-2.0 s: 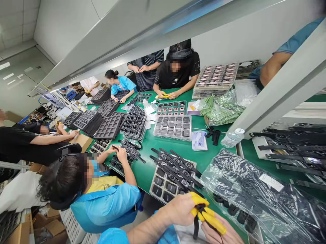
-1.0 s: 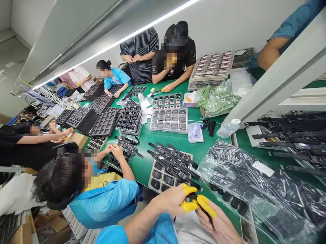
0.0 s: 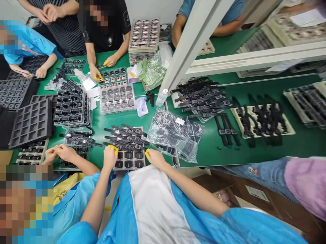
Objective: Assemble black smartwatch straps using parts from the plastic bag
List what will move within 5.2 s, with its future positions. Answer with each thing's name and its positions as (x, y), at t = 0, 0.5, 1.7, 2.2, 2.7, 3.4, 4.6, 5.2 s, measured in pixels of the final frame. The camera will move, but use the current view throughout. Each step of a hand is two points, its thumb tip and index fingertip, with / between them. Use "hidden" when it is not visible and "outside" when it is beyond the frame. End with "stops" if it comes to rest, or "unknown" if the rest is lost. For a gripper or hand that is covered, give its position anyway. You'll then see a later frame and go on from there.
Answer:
black smartwatch with straps: hidden (138, 155) (158, 165) (160, 166) (132, 153) (161, 167) (158, 173) (142, 159)
left hand: (117, 151)/(117, 150) (140, 159)/(140, 158) (144, 164)/(152, 157) (148, 166)/(153, 159) (129, 149)/(126, 148) (142, 166)/(153, 157) (147, 173)/(153, 167) (127, 157)/(130, 157)
right hand: (148, 154)/(148, 154) (163, 137)/(166, 137) (155, 164)/(155, 167) (154, 163)/(156, 166) (151, 169)/(154, 172) (152, 168)/(154, 169) (152, 171)/(155, 174) (151, 161)/(152, 163)

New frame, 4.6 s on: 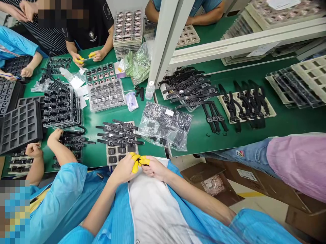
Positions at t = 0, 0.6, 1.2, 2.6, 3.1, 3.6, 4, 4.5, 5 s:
black smartwatch with straps: (138, 161) (131, 152) stops
black smartwatch with straps: hidden hidden (120, 154) (137, 160) (140, 158) (134, 158) (106, 148) (136, 158) (137, 159)
left hand: (136, 165)/(142, 159) (119, 152)/(122, 152) (123, 155)/(122, 150) (133, 163)/(139, 154) (136, 163)/(142, 153) (138, 160)/(138, 153) (112, 146)/(110, 144) (132, 161)/(140, 151) (136, 162)/(140, 153)
right hand: (139, 162)/(143, 164) (142, 154)/(144, 156) (156, 132)/(160, 131) (138, 164)/(141, 167) (143, 160)/(145, 163) (141, 159)/(144, 164) (139, 162)/(143, 165) (137, 160)/(140, 163) (137, 160)/(142, 161)

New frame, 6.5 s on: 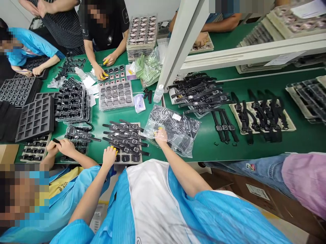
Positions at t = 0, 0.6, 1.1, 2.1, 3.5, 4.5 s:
black smartwatch with straps: (114, 153) (141, 154) (142, 154) (141, 155) (140, 157) (125, 151)
left hand: (115, 153)/(115, 153) (139, 157)/(144, 149) (137, 158)/(145, 150) (139, 158)/(142, 151) (138, 162)/(143, 154) (111, 157)/(113, 158)
right hand: (156, 133)/(158, 130) (144, 158)/(144, 161) (144, 156)/(145, 160) (145, 155)/(146, 160) (141, 160)/(145, 160) (133, 158)/(134, 160)

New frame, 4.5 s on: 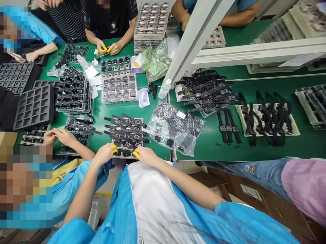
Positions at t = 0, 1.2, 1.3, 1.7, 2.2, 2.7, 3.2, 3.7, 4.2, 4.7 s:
black smartwatch with straps: hidden (133, 153) (132, 153) (140, 152) (141, 150) (140, 150) (114, 138) (140, 150) (140, 152) (142, 155)
left hand: (112, 150)/(114, 151) (138, 155)/(138, 155) (136, 156)/(136, 156) (135, 156)/(143, 147) (137, 153)/(143, 145) (137, 153)/(142, 146) (117, 136)/(116, 136) (136, 153)/(146, 146) (137, 154)/(145, 147) (139, 158)/(145, 151)
right hand: (134, 153)/(135, 155) (162, 134)/(163, 132) (161, 139)/(162, 137) (140, 156)/(142, 158) (143, 152)/(145, 155) (142, 151)/(145, 154) (140, 155)/(143, 158) (141, 154)/(144, 156) (142, 155)/(145, 157) (142, 158)/(146, 158)

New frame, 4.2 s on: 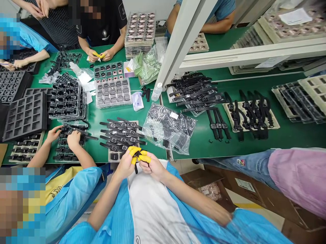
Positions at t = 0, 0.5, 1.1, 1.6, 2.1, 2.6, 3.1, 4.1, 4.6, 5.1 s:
black smartwatch with straps: hidden hidden hidden hidden (119, 158) (140, 153) (140, 156) (143, 157) (143, 157) (138, 153)
left hand: (134, 157)/(141, 150) (136, 161)/(141, 154) (119, 156)/(122, 157) (124, 157)/(123, 157) (122, 160)/(123, 159) (137, 156)/(140, 149) (135, 159)/(144, 151) (140, 161)/(145, 153) (140, 161)/(145, 155) (136, 153)/(134, 150)
right hand: (139, 157)/(142, 159) (139, 160)/(143, 161) (144, 159)/(145, 162) (149, 149)/(151, 150) (154, 136)/(155, 135) (143, 157)/(144, 162) (142, 157)/(144, 162) (145, 157)/(146, 162) (145, 157)/(146, 162) (143, 159)/(145, 163)

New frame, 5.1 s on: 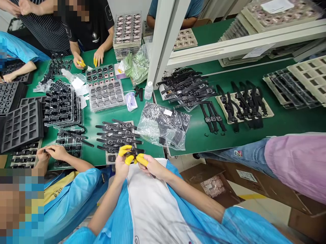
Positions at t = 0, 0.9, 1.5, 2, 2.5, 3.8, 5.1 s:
black smartwatch with straps: (132, 153) (134, 156) (135, 158) (133, 156) (121, 158) stops
black smartwatch with straps: hidden hidden hidden hidden hidden (111, 161) (132, 157)
left hand: (129, 153)/(128, 151) (130, 160)/(138, 150) (132, 162)/(138, 154) (128, 162)/(132, 154) (106, 163)/(110, 164) (113, 161)/(111, 162) (129, 160)/(136, 151)
right hand: (136, 159)/(139, 163) (136, 158)/(139, 160) (137, 161)/(141, 160) (132, 161)/(135, 161) (132, 162)/(131, 166) (165, 133)/(167, 132) (133, 159)/(136, 163)

